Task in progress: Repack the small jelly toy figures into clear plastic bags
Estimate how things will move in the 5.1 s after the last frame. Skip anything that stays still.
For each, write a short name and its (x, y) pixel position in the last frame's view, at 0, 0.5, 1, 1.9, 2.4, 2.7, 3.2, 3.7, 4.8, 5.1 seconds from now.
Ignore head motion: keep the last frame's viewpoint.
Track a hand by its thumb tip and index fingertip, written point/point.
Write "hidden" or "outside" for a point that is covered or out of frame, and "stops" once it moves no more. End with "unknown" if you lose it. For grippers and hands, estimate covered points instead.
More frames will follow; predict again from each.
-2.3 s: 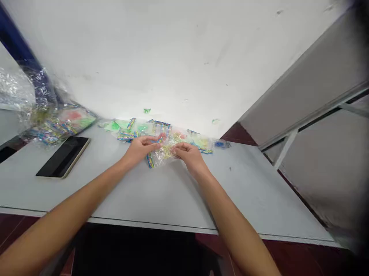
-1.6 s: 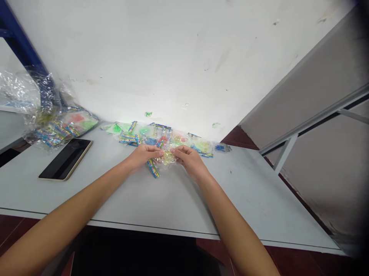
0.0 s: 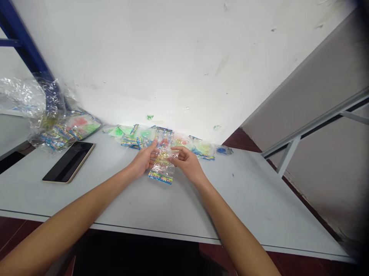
clear toy bag with blue printed header: (163, 164) (161, 167) (161, 170) (169, 148) (172, 145) (172, 145) (170, 146) (170, 149) stops
clear toy bag with blue printed header: hidden hidden hidden hidden hidden hidden hidden (177, 139) (158, 162) (160, 162)
yellow jelly toy figure: hidden hidden hidden hidden hidden hidden hidden (175, 144) (161, 156) (162, 156)
yellow jelly toy figure: (163, 159) (162, 162) (163, 165) (175, 145) (178, 142) (178, 142) (174, 141) hidden hidden hidden
left hand: (159, 139)/(161, 152) (166, 150)/(163, 154) (168, 157)/(161, 161) (150, 145)/(152, 147) (158, 152)/(156, 141) (157, 155)/(158, 145) (149, 146)/(149, 139) (155, 140)/(157, 153) (163, 149)/(164, 150) (165, 151)/(165, 152)
right hand: (169, 158)/(170, 150) (167, 160)/(169, 150) (168, 157)/(168, 156) (175, 156)/(172, 155) (172, 161)/(170, 157) (175, 159)/(173, 156) (180, 149)/(175, 143) (183, 139)/(181, 139) (164, 153)/(165, 146) (167, 151)/(165, 147)

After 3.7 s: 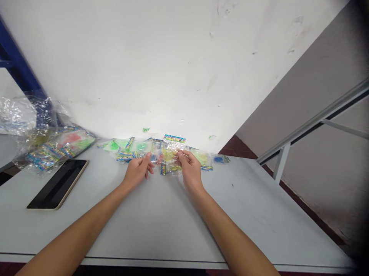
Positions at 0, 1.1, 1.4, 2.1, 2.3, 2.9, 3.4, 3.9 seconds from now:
clear toy bag with blue printed header: (174, 152) (155, 178) (157, 177) (157, 178) (155, 179) (155, 186) (166, 182) (139, 191)
yellow jelly toy figure: (172, 157) (158, 170) (159, 170) (160, 171) (159, 171) (161, 175) (168, 170) (177, 164)
left hand: (151, 154)/(153, 168) (160, 163)/(161, 164) (161, 166)/(162, 166) (160, 165)/(158, 170) (159, 163)/(160, 167) (162, 169)/(160, 172) (164, 174)/(162, 167) (135, 193)/(141, 183)
right hand: (179, 152)/(177, 152) (161, 167)/(161, 160) (164, 165)/(161, 160) (170, 162)/(169, 162) (169, 164)/(165, 163) (166, 170)/(164, 170) (171, 162)/(171, 163) (177, 157)/(179, 159)

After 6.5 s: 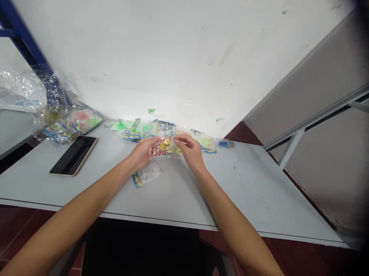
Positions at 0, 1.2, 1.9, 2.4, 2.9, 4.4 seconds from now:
yellow jelly toy figure: (165, 144) (165, 144) (167, 147) (168, 151) (165, 152) (203, 158)
small clear plastic wrapper: (163, 148) (163, 147) (163, 149) (163, 153) (160, 154) (157, 166)
left hand: (159, 137)/(163, 140) (156, 137)/(163, 139) (166, 148)/(166, 141) (168, 150)/(168, 148) (166, 141)/(168, 145) (166, 156)/(162, 160)
right hand: (175, 140)/(174, 139) (171, 144)/(171, 145) (173, 144)/(171, 143) (167, 146)/(168, 146) (169, 145)/(166, 144) (206, 154)/(205, 154)

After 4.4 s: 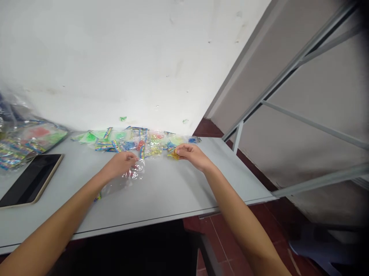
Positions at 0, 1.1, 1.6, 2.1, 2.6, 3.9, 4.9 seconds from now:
clear toy bag with blue printed header: (153, 145) (153, 145) (147, 151) (148, 154) (143, 147) (108, 175) (97, 172)
yellow jelly toy figure: (174, 155) (184, 163) stops
yellow jelly toy figure: (156, 148) (156, 148) (152, 151) (152, 151) (148, 146) (151, 141) (144, 148)
small clear plastic wrapper: (134, 170) (144, 180) stops
small clear plastic wrapper: hidden hidden hidden hidden hidden (147, 142) (142, 150)
left hand: (141, 159)/(139, 163) (149, 166)/(147, 169) (132, 156)/(135, 155) (120, 150)/(121, 151) (141, 145)/(140, 143) (104, 163)/(98, 157) (145, 147)/(144, 144)
right hand: (176, 151)/(176, 152) (185, 161)/(184, 160) (153, 149)/(158, 145) (158, 146)/(158, 138) (158, 142)/(159, 137) (156, 141)/(154, 143) (147, 147)/(146, 150)

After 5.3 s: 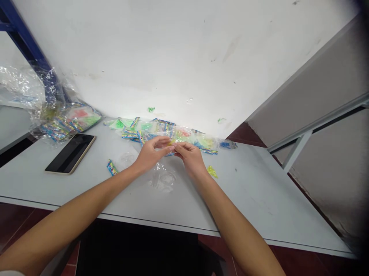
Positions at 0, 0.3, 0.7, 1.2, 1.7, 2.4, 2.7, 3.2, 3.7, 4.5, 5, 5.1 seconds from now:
yellow jelly toy figure: (174, 144) (175, 145) (169, 152) (170, 148) (167, 150) (195, 149) (225, 168) (227, 175) stops
small clear plastic wrapper: (171, 146) (171, 148) (163, 149) (167, 148) (162, 150) (165, 143) (178, 177) (166, 186) (169, 173) (163, 173) stops
left hand: (174, 148)/(173, 140) (174, 148)/(176, 145) (165, 139)/(165, 142) (165, 137)/(165, 141) (165, 140)/(161, 142) (166, 138)/(161, 141) (179, 165)/(175, 167) (170, 175)/(168, 177) (167, 169)/(169, 165) (161, 154)/(168, 156) (179, 166)/(182, 156) (183, 166)/(185, 154)
right hand: (173, 144)/(173, 147) (174, 142)/(177, 150) (173, 143)/(178, 150) (177, 142)/(176, 144) (173, 145)/(172, 146) (198, 147)/(196, 146) (226, 164)/(222, 165) (223, 169)/(223, 171) (226, 164)/(225, 164) (185, 138)/(191, 131) (189, 134)/(188, 135) (185, 133)/(186, 133)

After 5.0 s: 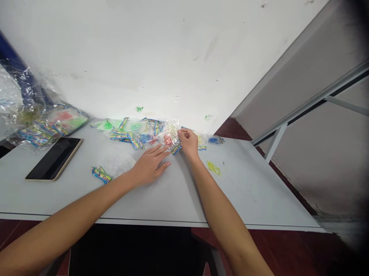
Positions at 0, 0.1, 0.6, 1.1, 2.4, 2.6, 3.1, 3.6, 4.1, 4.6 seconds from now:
clear bag with pale green jelly toy: (172, 136) (167, 139) (172, 126) (156, 135) (146, 153) (147, 153) (145, 154) (147, 156) (151, 155) (147, 152)
left hand: (169, 163)/(172, 154) (173, 163)/(175, 152) (167, 155)/(165, 147) (152, 130)/(153, 140) (153, 138)/(153, 144) (154, 139)/(152, 146) (153, 137)/(153, 142) (156, 140)/(154, 143) (159, 141)/(157, 144) (152, 136)/(152, 138)
right hand: (178, 131)/(177, 132) (174, 131)/(175, 131) (183, 124)/(186, 125) (168, 132)/(168, 134) (154, 144)/(151, 142) (158, 143)/(151, 141) (153, 146)/(149, 142) (156, 143)/(151, 142) (161, 142)/(156, 134) (164, 140)/(162, 140)

